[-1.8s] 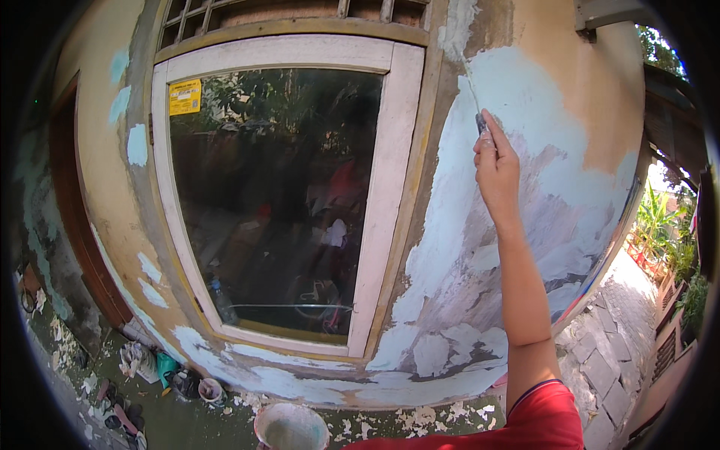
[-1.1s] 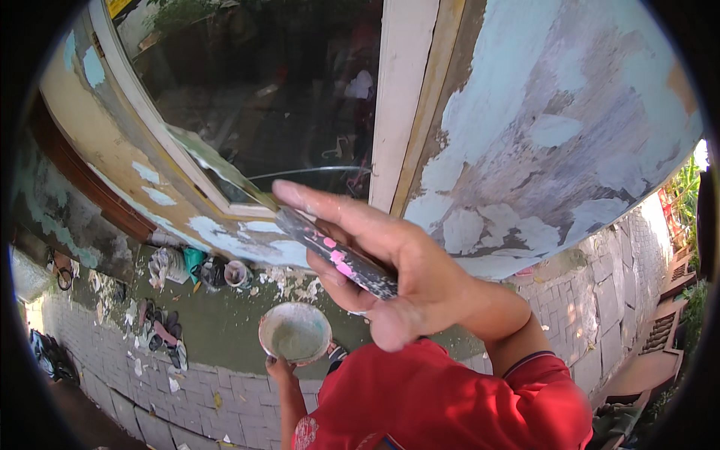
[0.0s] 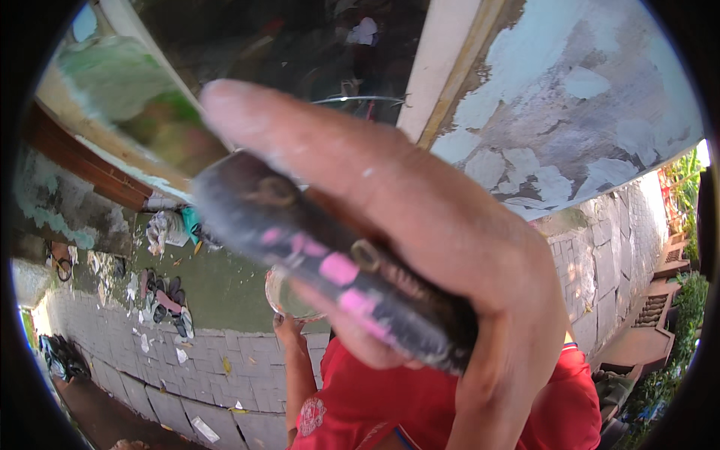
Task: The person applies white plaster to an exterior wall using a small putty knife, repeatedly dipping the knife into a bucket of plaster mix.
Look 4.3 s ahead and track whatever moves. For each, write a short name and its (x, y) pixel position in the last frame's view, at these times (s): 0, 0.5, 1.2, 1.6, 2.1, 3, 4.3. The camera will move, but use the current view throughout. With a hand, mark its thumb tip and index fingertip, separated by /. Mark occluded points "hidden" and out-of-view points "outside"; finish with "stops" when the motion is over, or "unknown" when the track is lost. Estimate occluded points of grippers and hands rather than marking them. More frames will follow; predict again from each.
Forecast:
putty knife with black handle: (225, 180) (315, 269) (286, 346) (231, 341) (168, 316) (125, 213) (84, 159)
small round bucket of plaster: (297, 292) (291, 306) (264, 349) (207, 341) (164, 327) (124, 284) (111, 250)
left hand: (289, 316)/(280, 313) (279, 334)/(270, 329) (251, 380)/(240, 369) (203, 373)/(198, 360) (162, 359)/(158, 346) (121, 312)/(121, 308) (102, 268)/(104, 264)
right hand: (324, 345)/(281, 131) (340, 295)/(331, 271) (301, 352)/(294, 340) (252, 348)/(238, 342) (178, 316)/(169, 314) (127, 220)/(128, 219) (83, 171)/(86, 162)

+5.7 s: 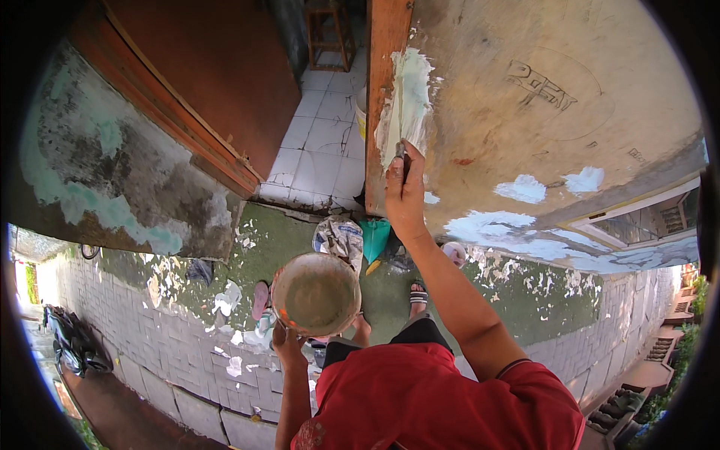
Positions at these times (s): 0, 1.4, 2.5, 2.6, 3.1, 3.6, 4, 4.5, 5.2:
putty knife with black handle: (401, 137) (403, 135) (388, 157) (388, 158) (388, 166) (387, 174) (389, 173) (389, 174) (388, 180)
small round bucket of plaster: (316, 295) (317, 302) (326, 304) (328, 305) (332, 308) (334, 309) stops
left hand: (292, 328)/(288, 316) (296, 333)/(286, 322) (304, 338)/(293, 324) (306, 340)/(295, 326) (312, 342)/(300, 330) (313, 341)/(302, 331) stops
right hand: (396, 162)/(402, 145) (395, 165)/(402, 148) (386, 185)/(392, 169) (385, 186)/(392, 170) (385, 191)/(392, 177) (383, 195)/(391, 180) stops

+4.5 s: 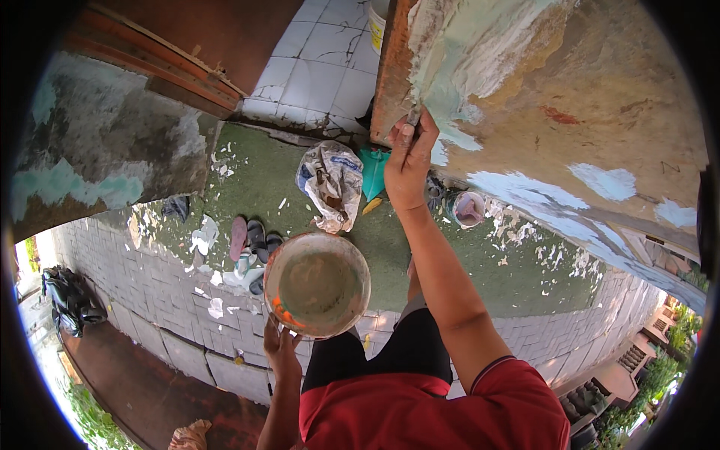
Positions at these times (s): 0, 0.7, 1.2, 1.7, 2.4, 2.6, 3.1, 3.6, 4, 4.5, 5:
putty knife with black handle: (420, 99) (415, 108) (412, 115) (410, 143) (445, 223) (457, 240) (486, 236) (541, 196) (541, 201) (598, 174) hidden
small round bucket of plaster: (317, 285) (321, 285) (321, 285) (324, 280) (338, 276) (345, 270) (369, 257) (393, 263) (361, 264) (349, 257) (349, 274)
left hand: (287, 328)/(277, 310) (292, 329)/(281, 311) (293, 328)/(281, 311) (295, 324)/(285, 306) (309, 320)/(296, 299) (310, 317)/(299, 293) (316, 319)/(292, 286) (318, 334)/(300, 294) (297, 335)/(279, 295) (291, 319)/(274, 285) (305, 329)/(289, 304)
right hand: (406, 128)/(418, 106) (400, 132)/(414, 112) (398, 138)/(410, 120) (402, 167)/(411, 150) (465, 251)/(465, 233) (478, 268)/(479, 245) (513, 252)/(508, 231) (569, 209)/(558, 186) (576, 218)/(560, 210) (622, 210)/(616, 190) unknown

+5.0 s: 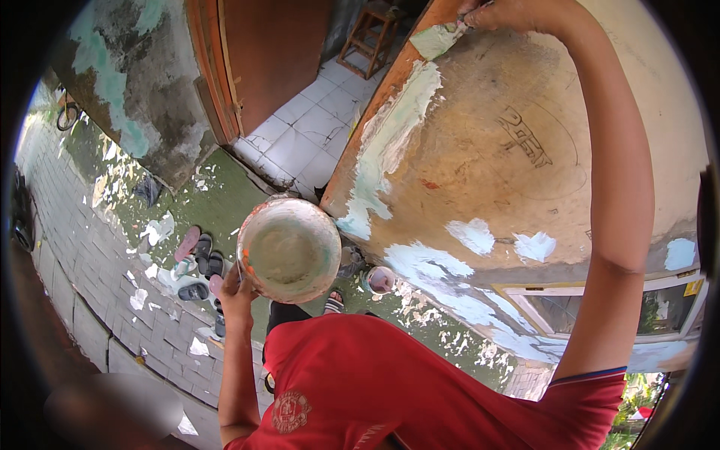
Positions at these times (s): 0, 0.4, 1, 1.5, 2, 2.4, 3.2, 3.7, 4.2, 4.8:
putty knife with black handle: (456, 29) (436, 28) (418, 53) (419, 54) (403, 72) (410, 66) (388, 101) (374, 120) (368, 123) (357, 137)
small round bucket of plaster: (289, 250) (277, 260) (277, 259) (277, 259) (277, 260) (275, 262) (273, 264) (270, 271) stops
left hand: (248, 276)/(243, 260) (243, 290)/(236, 276) (242, 291)/(234, 275) (243, 290)/(235, 275) (243, 291)/(236, 276) (243, 293)/(235, 280) (243, 298)/(235, 284) (241, 304)/(232, 293) stops
right hand: (474, 21)/(472, 16) (451, 17)/(452, 12) (423, 44)/(427, 31) (432, 42)/(430, 32) (413, 61)/(416, 52) (419, 56)/(422, 47) (400, 86)/(401, 79) (385, 102)/(385, 99) (373, 104)/(374, 103) (363, 115)/(365, 114)

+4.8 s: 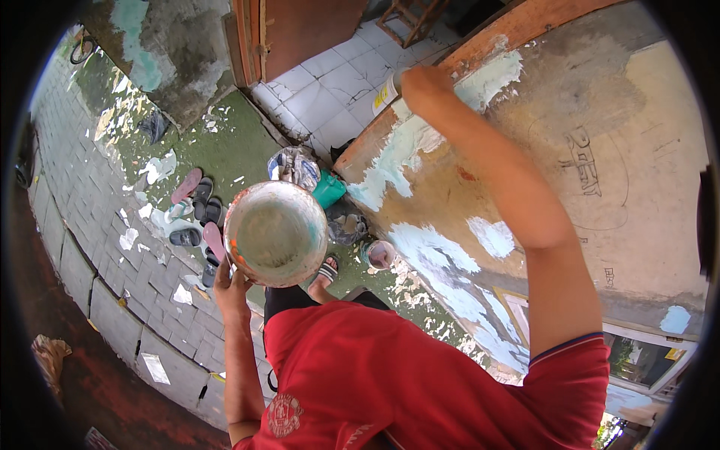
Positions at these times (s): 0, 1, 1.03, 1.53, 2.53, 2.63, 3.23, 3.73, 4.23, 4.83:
putty knife with black handle: (405, 106) (390, 117) (388, 119) (473, 57) (451, 71) (436, 88) (440, 73) (522, 31) (536, 18) (516, 30)
small round bucket of plaster: (276, 233) (274, 234) (275, 235) (288, 222) (280, 222) (282, 221) (277, 225) (287, 216) (290, 210) (280, 214)
left hand: (238, 270)/(230, 252) (239, 273)/(230, 254) (238, 272)/(230, 254) (247, 252)/(241, 234) (241, 252)/(237, 237) (242, 251)/(237, 235) (239, 255)/(235, 240) (247, 244)/(243, 226) (249, 238)/(245, 220) (238, 242)/(236, 228)
right hand: (418, 83)/(419, 82) (399, 106)/(399, 109) (397, 110)/(397, 112) (486, 55)/(488, 50) (467, 57)/(466, 58) (457, 68)/(458, 69) (451, 59)/(450, 63) (548, 20)/(549, 20) (562, 8)/(571, 9) (527, 22)/(531, 19)

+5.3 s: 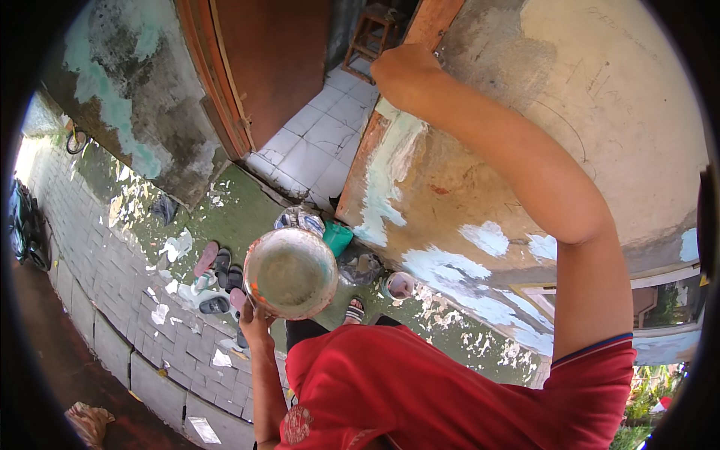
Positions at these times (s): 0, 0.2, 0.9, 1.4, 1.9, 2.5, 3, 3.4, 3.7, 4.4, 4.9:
putty knife with black handle: (390, 106) (387, 97) (375, 136) (368, 136) (359, 152) (349, 186) (374, 225) (374, 248) (380, 246) (427, 236) (427, 185)
small round bucket of plaster: (290, 273) (286, 277) (287, 277) (281, 282) (284, 277) (282, 281) (294, 269) (313, 260) (323, 257) (315, 252) (303, 257)
left hand: (260, 305)/(255, 291) (259, 309)/(252, 295) (259, 314)/(253, 300) (255, 319)/(249, 305) (258, 314)/(252, 301) (257, 316)/(250, 302) (265, 299)/(260, 288) (280, 293)/(275, 274) (287, 287)/(282, 269) (277, 279)/(272, 263) (269, 277)/(262, 264)
right hand: (396, 74)/(398, 73) (396, 76)/(397, 77) (375, 112)/(376, 114) (370, 124)/(370, 123) (368, 141)/(366, 139) (360, 192)/(361, 188) (384, 239)/(386, 226) (392, 257)/(387, 250) (396, 256)/(390, 250) (437, 245)/(434, 236) (437, 204)/(441, 200)

